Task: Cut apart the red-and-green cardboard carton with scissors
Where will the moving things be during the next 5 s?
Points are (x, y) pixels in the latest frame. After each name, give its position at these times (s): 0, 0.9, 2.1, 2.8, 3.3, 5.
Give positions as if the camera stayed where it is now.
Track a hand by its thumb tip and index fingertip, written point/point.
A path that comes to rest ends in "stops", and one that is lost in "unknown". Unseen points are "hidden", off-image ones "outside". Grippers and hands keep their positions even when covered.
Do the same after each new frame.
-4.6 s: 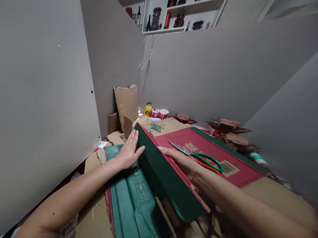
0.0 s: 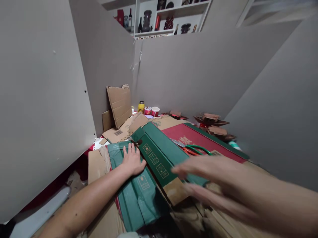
red-and-green cardboard carton: (164, 159) (162, 160) (170, 165) (169, 164) (168, 162) (176, 159)
left hand: (146, 160)/(138, 147) (143, 153)/(136, 141) (143, 138)/(139, 137) (143, 136)/(139, 137) (141, 136)/(140, 139) (140, 136)/(139, 138)
right hand: (182, 190)/(173, 179) (137, 146)/(140, 145) (144, 139)/(141, 134) (144, 136)/(142, 131) (140, 134)/(142, 136) (143, 136)/(144, 135)

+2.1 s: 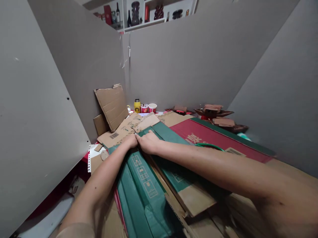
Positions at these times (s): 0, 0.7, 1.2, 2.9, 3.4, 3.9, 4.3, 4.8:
red-and-green cardboard carton: (171, 169) (171, 168) (169, 166) (178, 162) (175, 164) (167, 164) (170, 169) (168, 166)
right hand: (141, 144)/(137, 137) (140, 140)/(138, 135) (137, 137)/(139, 139) (139, 140)/(141, 139) (137, 139)/(139, 138) (139, 134)/(142, 136) stops

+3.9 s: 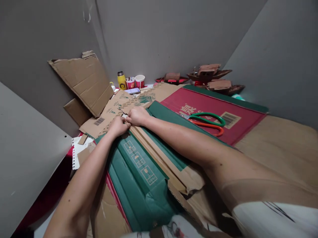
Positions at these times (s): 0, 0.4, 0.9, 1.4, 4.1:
red-and-green cardboard carton: (161, 144) (165, 149) (162, 146) (158, 138) (163, 134)
scissors with orange and green handles: (199, 121) (199, 121) (199, 121) (199, 121) outside
left hand: (129, 126)/(128, 128) (129, 124)/(128, 124) (129, 123)/(126, 124) (123, 126)/(117, 126) (176, 172)/(155, 164)
right hand: (127, 118)/(130, 119) (127, 117)/(130, 119) (126, 116)/(129, 117) (124, 114)/(127, 114) outside

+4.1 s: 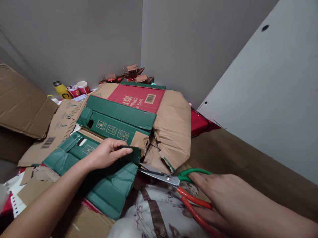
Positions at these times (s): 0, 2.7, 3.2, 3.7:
scissors with orange and green handles: (180, 184) hidden (159, 180) (161, 183)
small green-and-brown cardboard scrap: hidden (126, 177) (123, 176) (108, 155)
left hand: (132, 150)/(117, 155) (113, 184)/(122, 171) (112, 179)/(120, 172) (106, 156)/(110, 162)

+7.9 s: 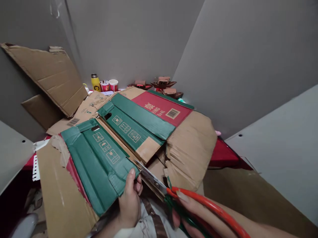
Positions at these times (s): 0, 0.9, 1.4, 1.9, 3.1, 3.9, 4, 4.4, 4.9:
red-and-green cardboard carton: hidden (134, 127) (132, 128) (132, 130) (131, 130) (140, 127) (142, 126) (134, 127) (131, 126)
scissors with orange and green handles: (174, 197) (182, 200) (194, 211) (176, 202) (168, 200) (168, 191) (170, 190) (163, 183) (158, 181)
right hand: (175, 189)/(176, 224) (178, 200)/(189, 227) (195, 202)/outside (173, 192)/(178, 230) (155, 190)/(166, 219) (159, 175)/(166, 212) (160, 169)/(167, 212) (153, 187)/(163, 207) (146, 177)/(158, 198)

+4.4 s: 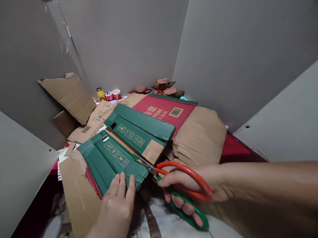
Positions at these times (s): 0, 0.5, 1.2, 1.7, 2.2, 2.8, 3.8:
red-and-green cardboard carton: (135, 131) (133, 130) (136, 130) (134, 133) (139, 133) (140, 127) (145, 123)
scissors with orange and green handles: (165, 177) (162, 177) (162, 175) (138, 148) (123, 132) (123, 128) (125, 127)
left hand: (123, 194)/(132, 177) (124, 196)/(132, 179) (125, 194)/(132, 178) (136, 188)/(141, 170) (143, 184)/(145, 176) (152, 169)/(146, 167) (141, 155)/(133, 163)
right hand: (157, 181)/(166, 197) (152, 174)/(164, 192) (154, 168)/(166, 191) unknown

